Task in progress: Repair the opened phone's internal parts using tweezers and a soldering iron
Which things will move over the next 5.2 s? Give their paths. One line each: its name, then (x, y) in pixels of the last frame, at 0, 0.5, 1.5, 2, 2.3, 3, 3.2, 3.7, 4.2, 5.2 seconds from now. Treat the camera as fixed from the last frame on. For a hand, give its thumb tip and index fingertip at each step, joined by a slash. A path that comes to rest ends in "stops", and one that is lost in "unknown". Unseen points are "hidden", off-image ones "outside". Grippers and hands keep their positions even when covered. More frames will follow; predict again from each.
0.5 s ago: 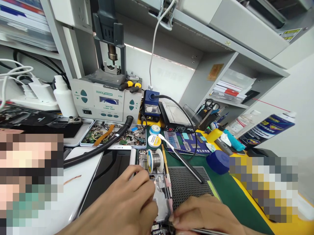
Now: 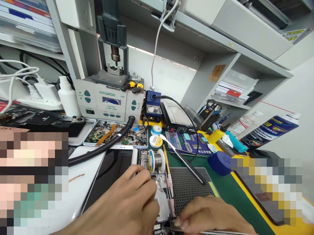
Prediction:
metal tweezers: hidden hidden (197, 200) (198, 202) (201, 212) (202, 214) (200, 209) (197, 205) (200, 208) (196, 202)
left hand: (154, 211)/(149, 227) (154, 214)/(148, 224) (153, 214)/(154, 226) (156, 215)/(155, 232) (153, 212)/(153, 234) (150, 210)/(151, 230) (150, 211)/(152, 231) (150, 207)/(152, 224) (153, 213)/(153, 233) (154, 216)/(155, 233)

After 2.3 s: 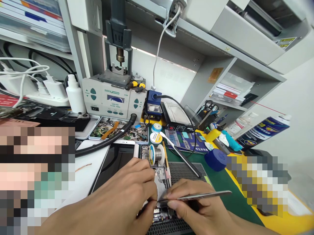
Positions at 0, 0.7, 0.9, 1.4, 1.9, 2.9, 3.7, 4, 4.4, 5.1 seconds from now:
metal tweezers: (195, 196) (196, 197) (194, 194) (192, 192) (195, 194) (192, 189) (194, 192) (200, 198) (210, 215) (202, 225)
left hand: (153, 198)/(153, 215) (151, 197)/(151, 213) (151, 198)/(152, 214) (151, 194)/(152, 208) (153, 199)/(153, 215) (154, 201)/(155, 215) (155, 198)/(159, 210) (152, 195)/(154, 216) (158, 206)/(159, 209) (155, 196)/(155, 214)
right hand: (171, 203)/(165, 205) (172, 208)/(167, 207) (172, 203)/(168, 204) (172, 200)/(168, 203) (173, 201)/(168, 203) (167, 195)/(164, 200) (172, 199)/(167, 200) (175, 208)/(170, 204) (174, 217)/(170, 213) (175, 219)/(171, 218)

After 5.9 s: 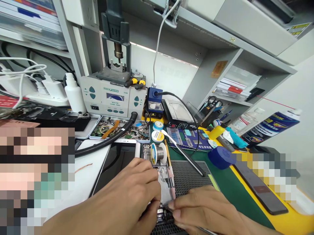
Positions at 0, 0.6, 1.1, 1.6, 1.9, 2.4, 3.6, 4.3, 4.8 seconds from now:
metal tweezers: (205, 230) (209, 221) (207, 206) (202, 192) (209, 204) (211, 207) hidden (210, 225) (212, 221)
left hand: (153, 199)/(159, 210) (165, 209)/(167, 213) (157, 198)/(161, 222) (154, 197)/(159, 218) (155, 199)/(161, 221) (164, 207)/(165, 212) (156, 199)/(157, 220) (155, 201)/(158, 218) (153, 198)/(156, 213)
right hand: (187, 226)/(175, 220) (177, 214)/(175, 214) (176, 208)/(172, 209) (177, 198)/(172, 194) (179, 207)/(176, 206) (180, 210)/(177, 210) (182, 219)/(174, 216) (178, 218)/(172, 217) (175, 220)/(171, 218)

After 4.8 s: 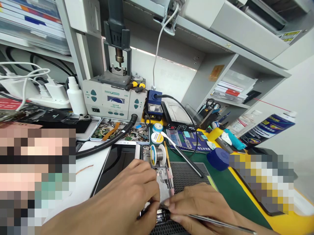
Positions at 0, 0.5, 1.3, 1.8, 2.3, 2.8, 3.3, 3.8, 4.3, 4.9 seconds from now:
metal tweezers: (209, 220) (209, 220) (208, 217) (201, 201) (203, 205) (202, 204) stops
left hand: (153, 199)/(155, 214) (155, 204)/(160, 221) (153, 200)/(156, 217) (154, 199)/(157, 214) (155, 198)/(156, 213) (152, 200)/(157, 215) (153, 197)/(156, 212) (160, 201)/(159, 212) (171, 205)/(165, 204) (153, 195)/(157, 214)
right hand: (174, 219)/(170, 217) (174, 217)/(169, 218) (173, 219)/(170, 217) (175, 211)/(171, 207) (175, 215)/(171, 211) (175, 212)/(169, 209) (176, 211)/(171, 208) (176, 210)/(171, 207) (176, 211)/(169, 208) (173, 212)/(168, 210)

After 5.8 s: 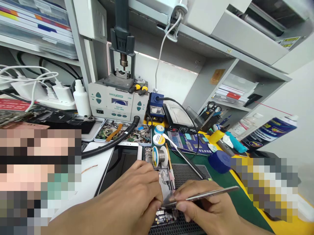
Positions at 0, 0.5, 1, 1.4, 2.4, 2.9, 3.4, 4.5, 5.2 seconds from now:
metal tweezers: (201, 196) (203, 190) (205, 190) (202, 198) hidden hidden (205, 176) stops
left hand: (161, 201)/(164, 214) (159, 210)/(164, 216) (153, 202)/(160, 212) (151, 204)/(159, 215) unknown
right hand: (177, 205)/(173, 203) (180, 196)/(177, 196) (181, 195)/(177, 197) (179, 206)/(174, 205) unknown

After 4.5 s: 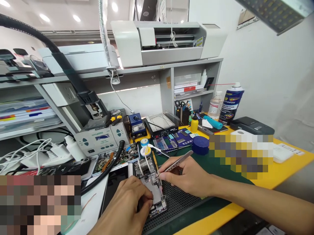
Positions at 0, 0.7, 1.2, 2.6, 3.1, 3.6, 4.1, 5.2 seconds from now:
metal tweezers: (174, 165) (174, 165) (172, 167) (168, 167) (164, 174) (164, 174) (164, 175) (165, 176)
left hand: (145, 200)/(152, 206) (144, 199)/(151, 204) (144, 203)/(151, 206) (144, 201)/(146, 210) stops
right hand: (158, 177)/(159, 176) (159, 176)/(159, 176) (157, 180)/(158, 179) (154, 185)/(159, 183) (151, 192)/(156, 187) (151, 191)/(156, 188) (150, 193)/(155, 188) (152, 196)/(156, 190)

